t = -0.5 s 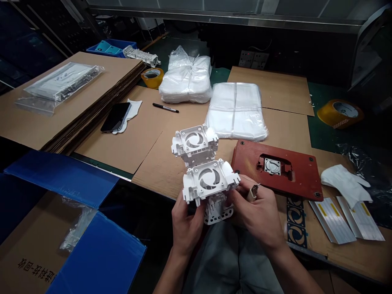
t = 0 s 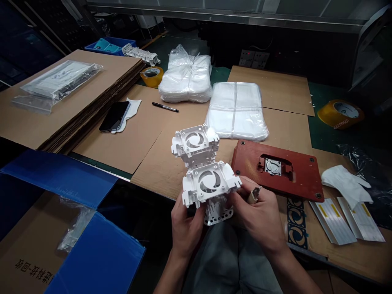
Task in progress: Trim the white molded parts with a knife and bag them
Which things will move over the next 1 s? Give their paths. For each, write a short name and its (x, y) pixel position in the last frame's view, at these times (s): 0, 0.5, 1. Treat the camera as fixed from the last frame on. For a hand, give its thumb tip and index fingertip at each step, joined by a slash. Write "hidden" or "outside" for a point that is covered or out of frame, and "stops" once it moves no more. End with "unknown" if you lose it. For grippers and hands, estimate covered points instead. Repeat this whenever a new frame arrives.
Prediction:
white molded fan housing: (211, 189) (210, 188) (201, 168)
small trimming knife: (254, 194) (250, 191) (233, 173)
left hand: (203, 199)/(202, 190) (201, 194)/(199, 184) (193, 175)/(193, 169)
right hand: (229, 189)/(220, 183) (225, 184)/(219, 172) (213, 165)/(209, 153)

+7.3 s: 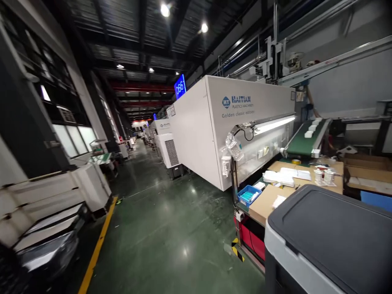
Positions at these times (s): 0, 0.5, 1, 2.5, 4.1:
white molded fan housing: (226, 166) (226, 166) (224, 166) (233, 179) (242, 195)
clear zip bag: (226, 163) (226, 163) (226, 164) (231, 180) (239, 198)

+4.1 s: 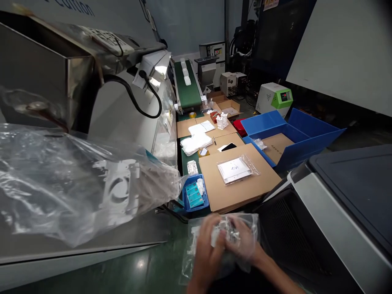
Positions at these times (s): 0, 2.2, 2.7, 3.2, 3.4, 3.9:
white molded fan housing: (222, 235) hidden (219, 161) (220, 169) (213, 173) (206, 168)
clear zip bag: (220, 245) hidden (242, 153) (244, 163) (244, 167) (238, 172)

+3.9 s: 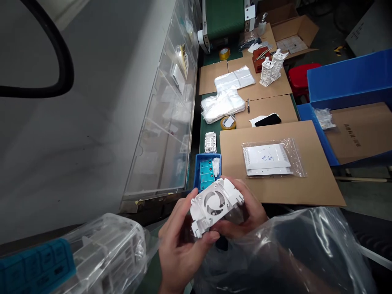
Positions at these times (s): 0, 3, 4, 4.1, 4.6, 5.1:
white molded fan housing: (216, 207) (212, 212) (275, 221) (279, 221) outside outside
clear zip bag: (288, 253) hidden (241, 217) (235, 210) (223, 247) (222, 250)
left hand: (215, 231)/(195, 196) (201, 233)/(189, 203) (195, 199)/(193, 201) (194, 199)/(193, 198) (201, 211)/(200, 208) (221, 290)/(224, 266)

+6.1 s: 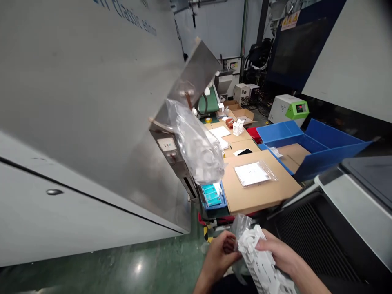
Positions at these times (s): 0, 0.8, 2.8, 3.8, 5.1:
white molded fan housing: (262, 261) (272, 278) (265, 271) (250, 252) (200, 263)
clear zip bag: (241, 231) (240, 247) (231, 230) (249, 256) (210, 257)
left hand: (243, 257)/(238, 243) (239, 244)/(243, 246) (246, 259)/(250, 265) (238, 244)/(237, 249) (185, 244)/(180, 206)
right hand: (255, 245)/(250, 238) (257, 243)/(255, 235) (257, 235)/(252, 234) (262, 252)/(265, 258) (206, 225)/(205, 234)

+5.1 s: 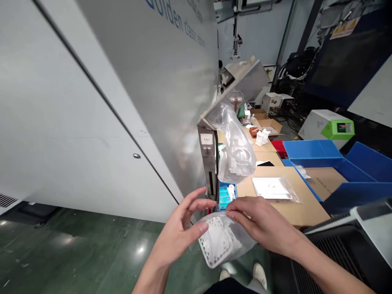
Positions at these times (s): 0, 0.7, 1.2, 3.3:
white molded fan housing: (219, 240) (192, 189) (191, 187) (195, 191)
clear zip bag: (228, 238) (202, 183) (202, 182) (203, 179)
left hand: (209, 220)/(207, 191) (211, 196)/(215, 177) (208, 185)/(211, 167) (214, 182)/(208, 163)
right hand: (228, 212)/(224, 220) (211, 154)/(211, 163) (211, 148)/(213, 155) (212, 157)/(214, 163)

